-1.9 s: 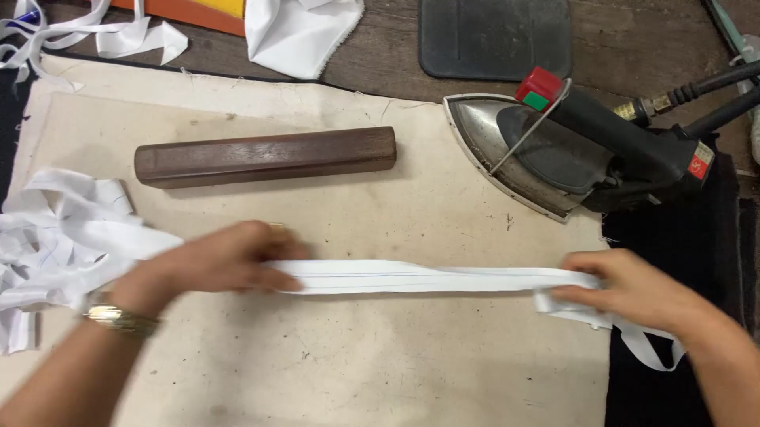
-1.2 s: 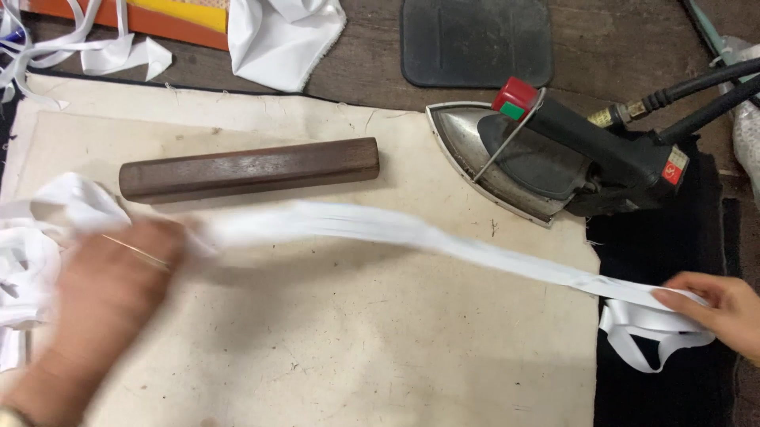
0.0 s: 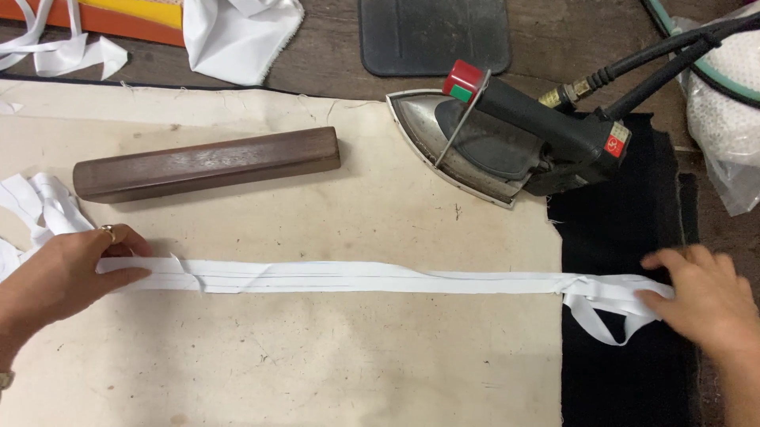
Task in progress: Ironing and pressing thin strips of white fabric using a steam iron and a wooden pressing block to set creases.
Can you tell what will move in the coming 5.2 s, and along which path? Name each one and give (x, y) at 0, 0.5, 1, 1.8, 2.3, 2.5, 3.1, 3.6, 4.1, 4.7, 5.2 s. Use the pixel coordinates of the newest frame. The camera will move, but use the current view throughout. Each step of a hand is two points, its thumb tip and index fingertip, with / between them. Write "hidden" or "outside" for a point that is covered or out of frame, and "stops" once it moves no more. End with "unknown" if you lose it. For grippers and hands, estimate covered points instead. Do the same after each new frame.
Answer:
long white fabric strip: (344, 276) (383, 277) (404, 283) (410, 281) (407, 282) (404, 281) (402, 284) (401, 285) (388, 284) (385, 284) (370, 283)
steam iron with red knob: (508, 136) (508, 136) (508, 136) (508, 136) (519, 136) (518, 133) (530, 210) (526, 215) (526, 216) (516, 219) (510, 219)
left hand: (142, 272)/(143, 262) (368, 275)/(375, 257) (385, 272)/(386, 269) (394, 286)/(391, 280) (381, 280)/(390, 274) (377, 280)/(388, 273) (378, 280)/(389, 274) (379, 282)/(389, 275) (362, 276)/(375, 269) (364, 280)/(374, 270) (341, 280)/(355, 272)
right hand: (642, 297)/(647, 264) (459, 274)/(451, 265) (452, 278)/(444, 272) (448, 274)/(443, 270) (508, 135)/(519, 93) (474, 128)/(492, 125) (535, 229)/(545, 223) (530, 235)/(537, 228) (530, 233)/(539, 229) (519, 239)/(529, 233) (515, 239)/(521, 233)

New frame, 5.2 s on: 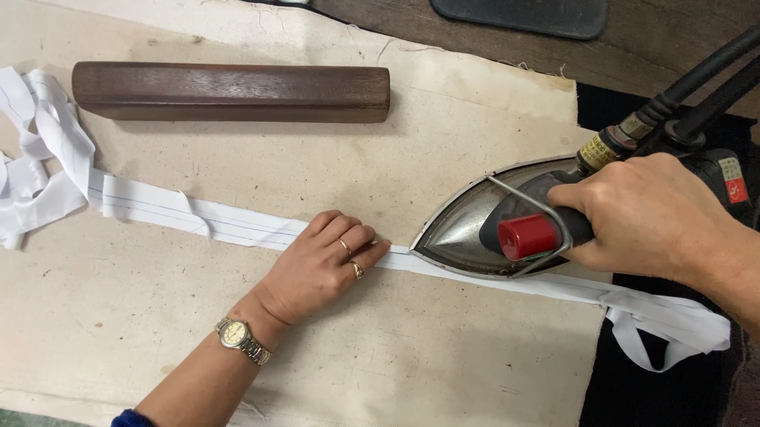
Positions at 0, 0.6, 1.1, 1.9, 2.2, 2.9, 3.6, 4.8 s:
long white fabric strip: (401, 260) (393, 259) (379, 257) (367, 257) (358, 255) (359, 256) (348, 254) (328, 251)
steam iron with red knob: (570, 213) (559, 215) (550, 215) (534, 215) (530, 215) (527, 215) (516, 214) (487, 213)
left hand: (369, 251)/(385, 244) (368, 253)/(386, 241) (350, 248)/(366, 241) (337, 243)/(356, 233) (328, 241)/(347, 232) (335, 247)/(349, 239) (316, 246)/(332, 235) (301, 241)/(317, 233)
right hand: (577, 237)/(587, 232) (554, 240)/(579, 235) (542, 239)/(569, 237) (511, 237)/(544, 233) (510, 237)/(540, 233) (505, 238)/(537, 234) (496, 233)/(522, 229) (471, 233)/(492, 226)

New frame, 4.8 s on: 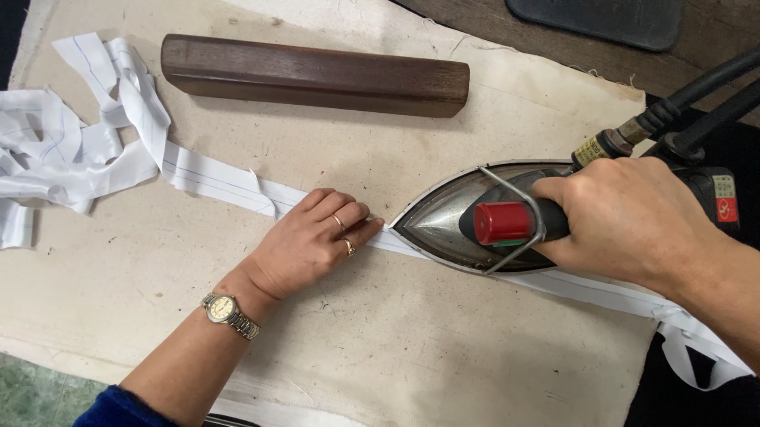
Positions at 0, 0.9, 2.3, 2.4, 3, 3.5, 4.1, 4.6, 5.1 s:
long white fabric strip: (389, 241) (376, 236) (355, 233) (353, 232) (336, 228) (336, 225) (329, 226) (321, 223) (320, 224)
steam iron with red knob: (555, 216) (552, 216) (524, 206) (516, 204) (508, 202) (509, 202) (494, 198) stops
left hand: (363, 228)/(379, 221) (346, 222)/(362, 217) (333, 220)/(346, 212) (334, 218)/(344, 212) (315, 209)/(324, 205) (310, 212)/(322, 208) (309, 213)/(323, 207) (294, 206)/(307, 201) (295, 210)/(316, 197)
right hand: (538, 234)/(560, 229) (541, 234)/(559, 225) (504, 223)/(525, 212) (492, 219)/(517, 210) (480, 217)/(510, 207) (485, 216)/(519, 214) (466, 212)/(499, 206) (466, 209)/(510, 213) (466, 209)/(510, 210)

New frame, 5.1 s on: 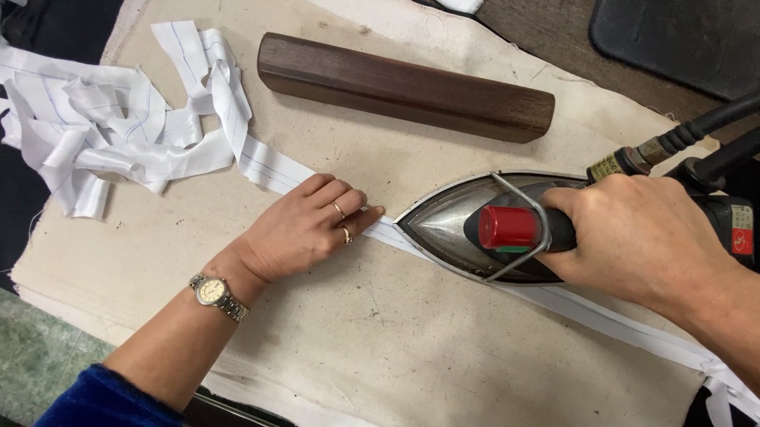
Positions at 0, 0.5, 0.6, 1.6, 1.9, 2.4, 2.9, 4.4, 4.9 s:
steam iron with red knob: (564, 228) (552, 223) (551, 223) (552, 225) (552, 224) (575, 227) (642, 242) outside outside
dark wooden pressing block: (406, 87) (406, 87) (406, 87) (248, 117) (250, 141) (264, 148) (326, 173) (506, 242) (414, 101)
left hand: (360, 215)/(383, 205) (359, 217)/(381, 207) (358, 218)/(380, 207) (244, 148)/(274, 100) (250, 173)/(278, 126) (261, 178)/(293, 132) (315, 200)/(354, 155) (476, 258)/(522, 225) (377, 132)/(406, 85)
right hand: (534, 238)/(580, 245) (518, 235)/(550, 225) (519, 235)/(549, 225) (531, 234)/(540, 235) (532, 238)/(545, 237) (562, 242)/(570, 247) (626, 258)/(633, 260) (747, 202)/outside (661, 333)/(663, 308)

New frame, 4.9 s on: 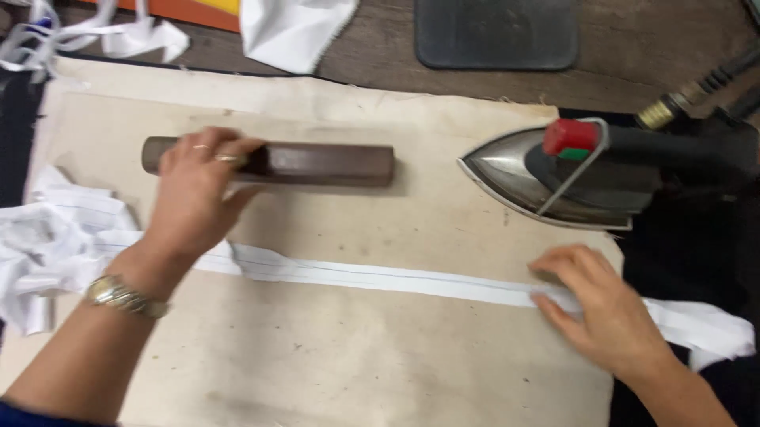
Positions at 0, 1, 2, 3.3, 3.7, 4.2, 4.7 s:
long white fabric strip: (374, 278) (420, 281) (434, 277) (433, 275) (435, 273) (438, 267) (441, 269)
dark wooden pressing block: (268, 161) (237, 152) stops
left hand: (255, 192)/(262, 149) (339, 206)/(344, 202) (404, 186)/(410, 192) (410, 281)/(424, 260) (412, 279)/(422, 252) (424, 273)/(426, 242) (421, 273)/(427, 242)

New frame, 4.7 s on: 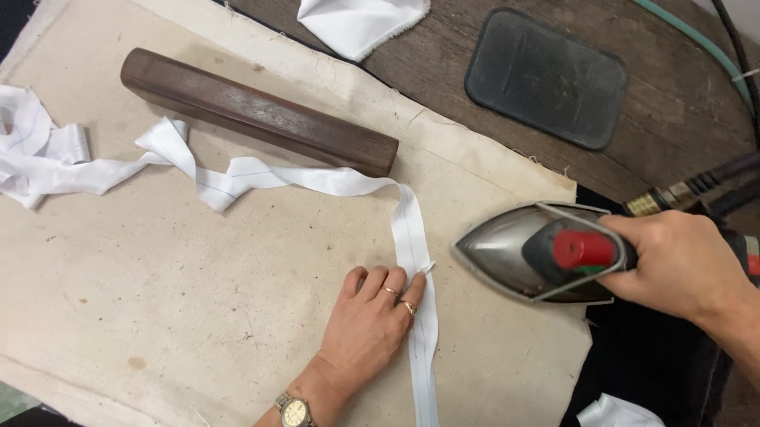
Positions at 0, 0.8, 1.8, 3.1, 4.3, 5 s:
long white fabric strip: (425, 302) (425, 301) (423, 313) (429, 318) stops
steam iron with red knob: (606, 255) (588, 245) (568, 246) (551, 267) (571, 264) (598, 237)
dark wooden pressing block: (259, 113) (259, 113) (259, 113) (263, 111) (333, 356) (356, 342)
left hand: (405, 301)/(421, 272) (408, 300)/(423, 264) (398, 319)/(408, 293) (288, 147)/(307, 105) (339, 371)/(350, 319) (365, 352)/(391, 290)
right hand: (598, 261)/(605, 258) (598, 262)/(599, 248) (576, 269)/(568, 254) (539, 285)/(543, 275) (574, 283)/(567, 268) (576, 214)/(603, 230)

